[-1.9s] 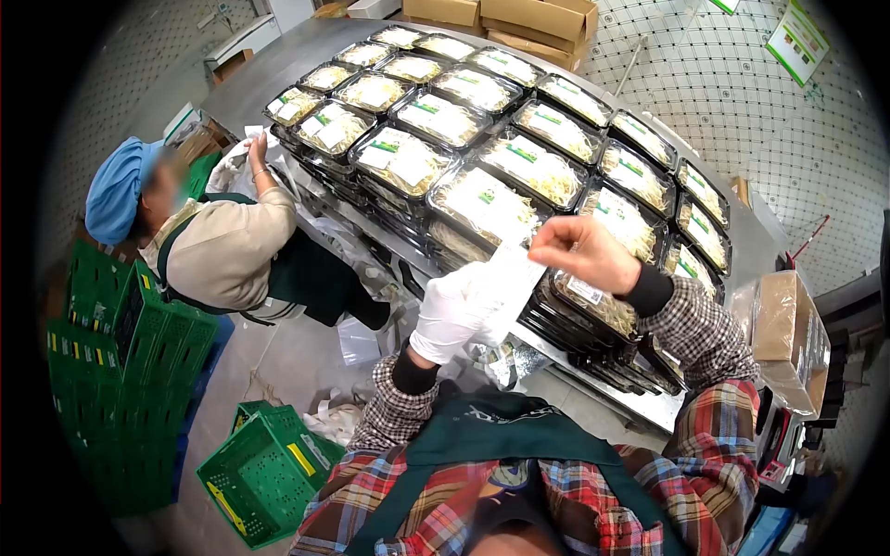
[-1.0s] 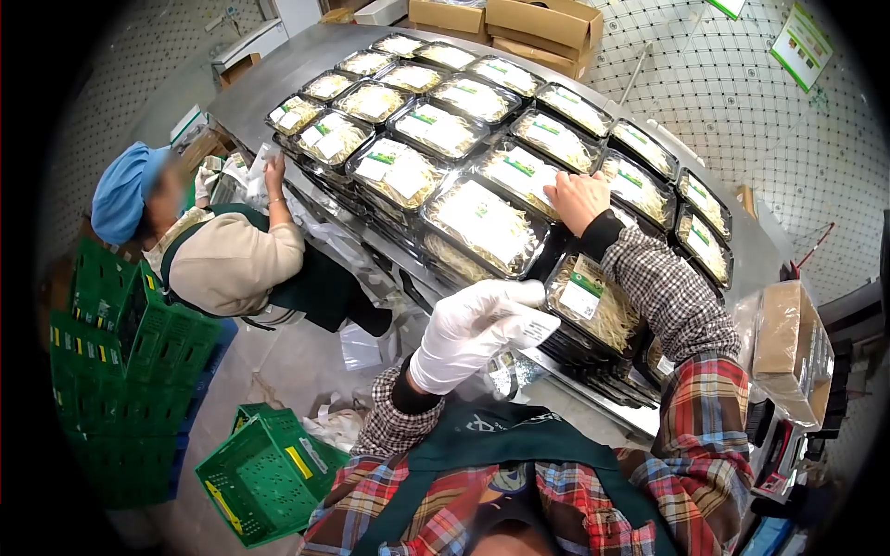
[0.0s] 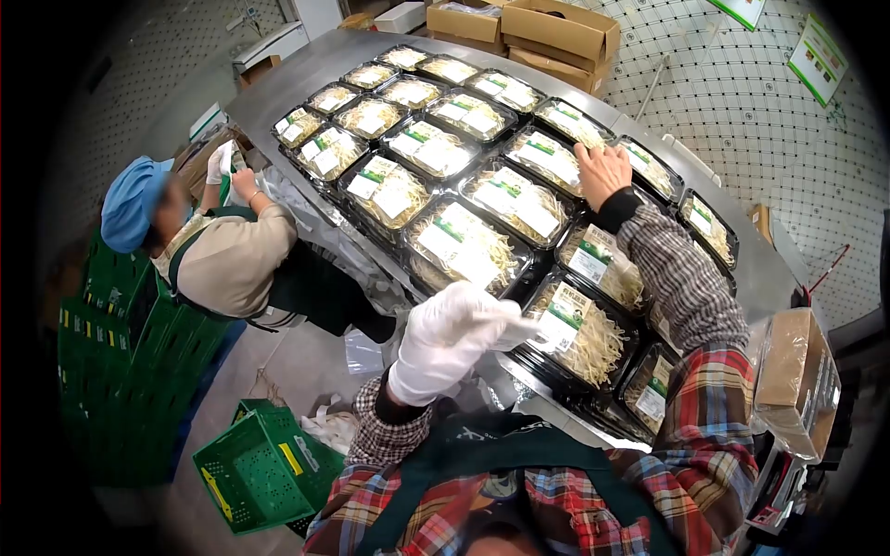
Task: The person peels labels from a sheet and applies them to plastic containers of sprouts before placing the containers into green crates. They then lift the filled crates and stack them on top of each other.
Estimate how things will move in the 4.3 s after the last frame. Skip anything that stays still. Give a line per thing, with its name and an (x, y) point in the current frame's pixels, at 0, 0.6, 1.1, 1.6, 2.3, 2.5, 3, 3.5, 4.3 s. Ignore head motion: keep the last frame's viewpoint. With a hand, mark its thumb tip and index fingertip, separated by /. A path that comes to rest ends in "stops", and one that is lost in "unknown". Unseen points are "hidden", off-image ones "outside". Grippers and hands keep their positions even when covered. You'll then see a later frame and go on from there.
white label strip: (516, 331) (543, 376) (539, 351) (600, 512) (637, 394) (665, 479) (639, 468) (611, 480) (571, 494)
left hand: (506, 324)/(510, 317) (543, 371)/(552, 350) (532, 335)/(526, 341) (582, 514)/(604, 507) (638, 391)/(629, 381) (662, 486)/(673, 471) (631, 457)/(632, 458) outside (577, 491)/(579, 481)
right hand: (574, 166)/(582, 151) (603, 124)/(606, 127) (570, 251)/(546, 247) (688, 171)/(689, 173) (661, 391)/(651, 385) (686, 241)/(685, 247) (652, 278)/(657, 265) (655, 279)/(660, 277) (645, 385)/(648, 379)

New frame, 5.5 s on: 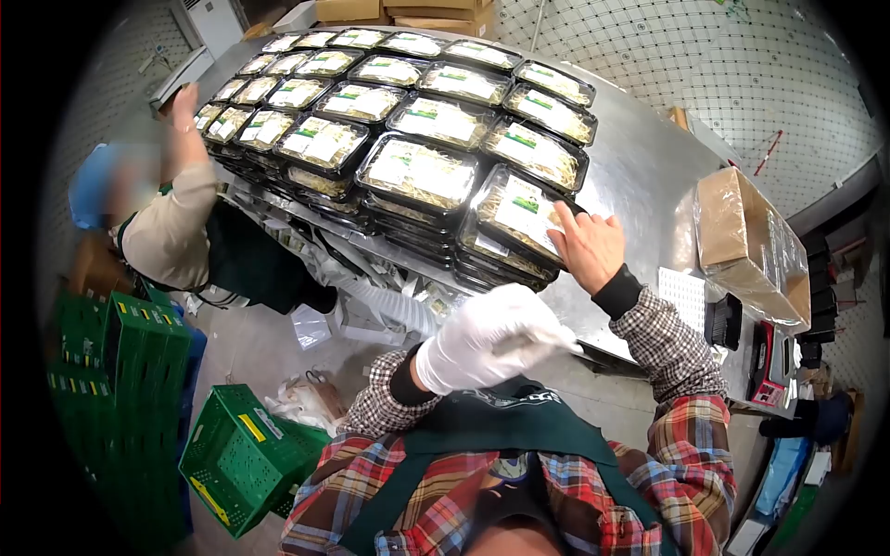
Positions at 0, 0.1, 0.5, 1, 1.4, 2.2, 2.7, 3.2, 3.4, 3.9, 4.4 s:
white label strip: (553, 338) (552, 318) (568, 306) (594, 257) (621, 287) (604, 232) (502, 314) (392, 282) (398, 268) stops
left hand: (552, 341)/(566, 334) (549, 311)/(555, 303) (574, 315)/(577, 306) (587, 242)/(588, 236) (622, 281)/(623, 271) (603, 233)/(598, 228) (489, 326)/(483, 315) (383, 279)/(388, 283) (393, 256)/(392, 259) (404, 269)/(386, 264) (530, 354)/(523, 363)
right hand: (555, 229)/(567, 224) (569, 230)/(576, 217) (614, 180)/(609, 179) (580, 172)/(570, 164) (615, 125)/(613, 129) (618, 148)/(609, 149) (575, 88)/(579, 80) (647, 241)/(645, 237) (672, 359)/(670, 361) (670, 343)/(669, 353) (600, 296)/(600, 305)

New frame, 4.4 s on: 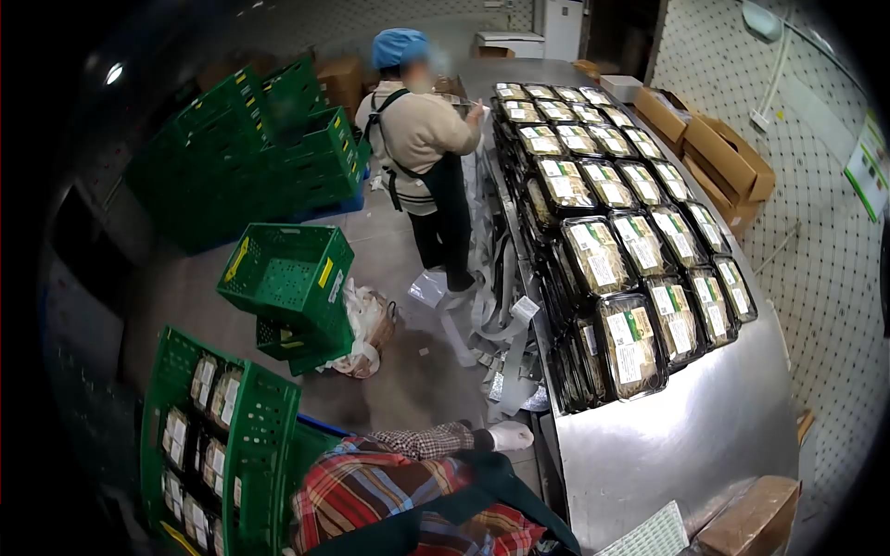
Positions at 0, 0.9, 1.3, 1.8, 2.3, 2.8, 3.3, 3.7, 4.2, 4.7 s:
sheet of small green stickers: (648, 537) (609, 536) (612, 509) (570, 422) (555, 398) (524, 371) (542, 385) (510, 369) (506, 341) (532, 315)
left hand: (529, 443)/(518, 444) (634, 492)/(645, 497) (590, 475)/(616, 464) (555, 374)/(586, 347) (545, 375)/(565, 367) (547, 359)/(550, 359) (532, 379)/(551, 374) (521, 353)/(537, 352) (499, 312)/(519, 303) (514, 279)/(518, 279)
right hand: (612, 476)/(604, 482) outside (658, 543)/(658, 536) (632, 473)/(624, 470) (623, 459)/(612, 456) (550, 379)/(571, 357) (536, 377)/(539, 360) (657, 357)/(687, 361) (688, 352)/(711, 355) (702, 342)/(722, 343)

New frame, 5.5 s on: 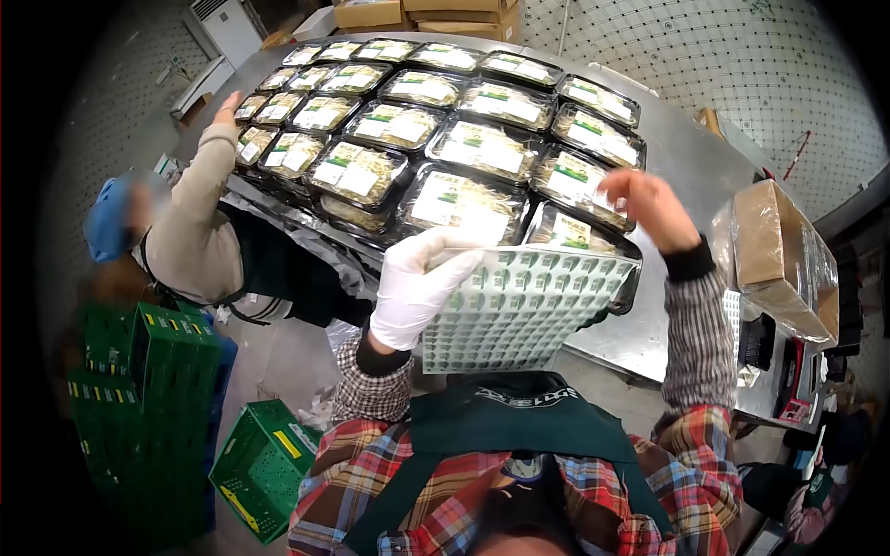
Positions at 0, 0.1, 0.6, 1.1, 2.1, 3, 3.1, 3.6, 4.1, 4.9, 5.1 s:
sheet of small green stickers: (512, 303) (508, 297) (467, 329) (473, 324) (438, 275) (415, 267) (406, 262) (359, 274) (328, 297) (364, 313) (356, 314)
left hand: (473, 257)/(479, 236) (460, 251)/(469, 239) (440, 296)/(442, 294) (422, 269)/(422, 276) (356, 255)/(363, 272) (335, 270)/(345, 277) (328, 273)/(337, 281) (330, 289)/(300, 235) (319, 296)/(323, 289) (341, 307)/(344, 303) (327, 317)/(328, 311)
right hand: (621, 185)/(606, 192) (596, 262)/(584, 255) (486, 332)/(479, 289) (622, 123)/(617, 110) (553, 59)/(572, 55) (531, 99)/(548, 93) (540, 91)/(545, 83) (373, 220)/(377, 223) (339, 289)/(313, 236) (503, 138)/(517, 112) (526, 147)/(524, 118)

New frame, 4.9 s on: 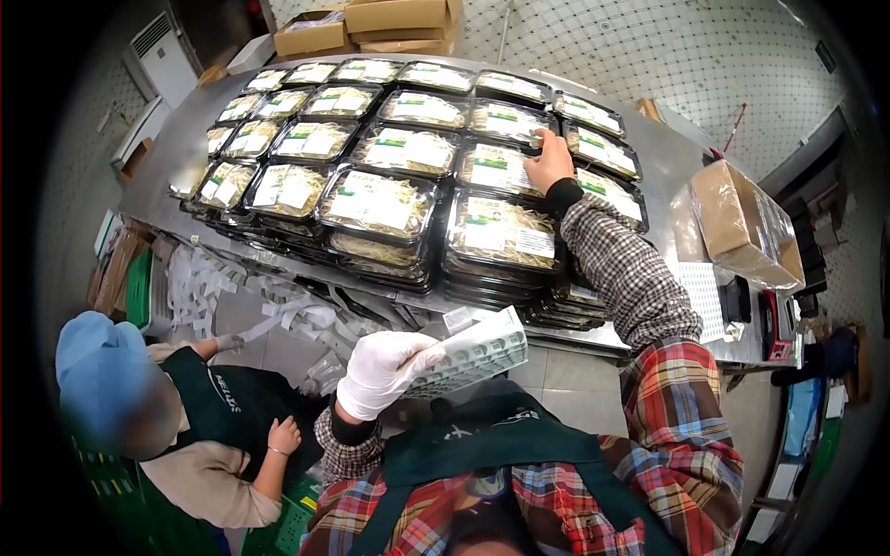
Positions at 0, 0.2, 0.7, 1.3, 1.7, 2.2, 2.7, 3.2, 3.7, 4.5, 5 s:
sheet of small green stickers: (469, 354) (456, 358) (451, 366) (351, 394) (311, 382) (368, 356) (426, 356) (453, 340) (462, 339) (432, 366) (376, 373)
left hand: (442, 354)/(439, 350) (421, 369)/(417, 363) (413, 381)/(412, 373) (325, 406)/(324, 398) (288, 396)/(274, 379) (355, 348)/(351, 336) (395, 340)/(386, 332) (409, 287)/(403, 292) (416, 334)/(395, 296) (394, 353)/(384, 347) (341, 384)/(334, 380)
right hand: (528, 158)/(538, 133) (554, 167)/(551, 139) (554, 218)/(559, 187) (406, 187)/(422, 177) (318, 319)/(319, 318) (380, 303)/(364, 298) (436, 135)/(448, 135) (426, 306)/(412, 276) (453, 297)/(446, 287) (433, 328)/(412, 312) (443, 90)/(468, 73)

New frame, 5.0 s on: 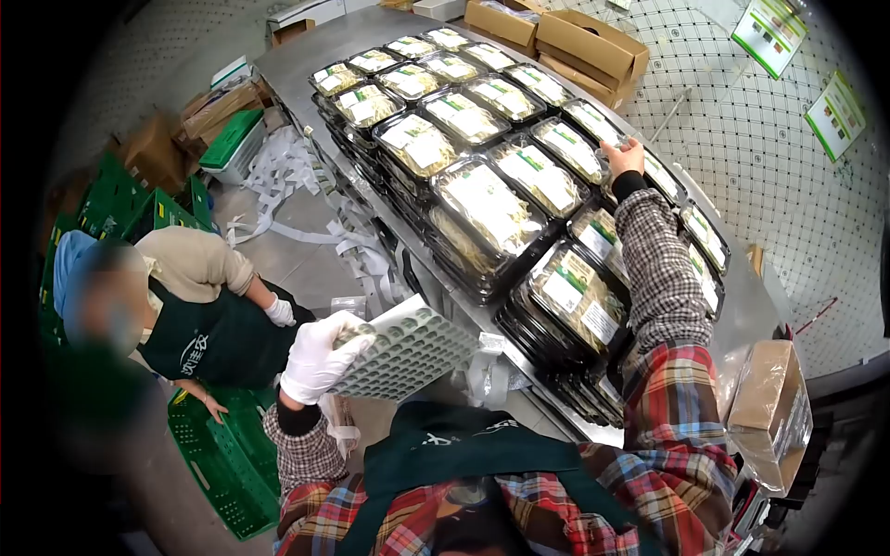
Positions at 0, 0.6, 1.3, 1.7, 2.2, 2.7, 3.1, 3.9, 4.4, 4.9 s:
sheet of small green stickers: (403, 350) (301, 251) (248, 182) (277, 131) (328, 108) (294, 125) (233, 151) (152, 207) (177, 165) (198, 147)
left hand: (367, 340)/(363, 332) (274, 248)/(272, 244) (228, 191)/(228, 190) (252, 138)/(254, 133) (313, 105)/(315, 98) (293, 108)/(297, 105) (240, 146)/(245, 147) (168, 195)/(169, 196) (190, 152)/(189, 153) (213, 123)/(212, 125)
right hand: (601, 144)/(628, 141) (629, 133)/(650, 132) (589, 113)/(596, 122) (454, 122)/(454, 130) (435, 134)/(438, 137) (383, 106)/(389, 109) (229, 154)/(232, 157) (135, 213)/(139, 222) (160, 179)/(162, 186) (155, 169)/(154, 177)

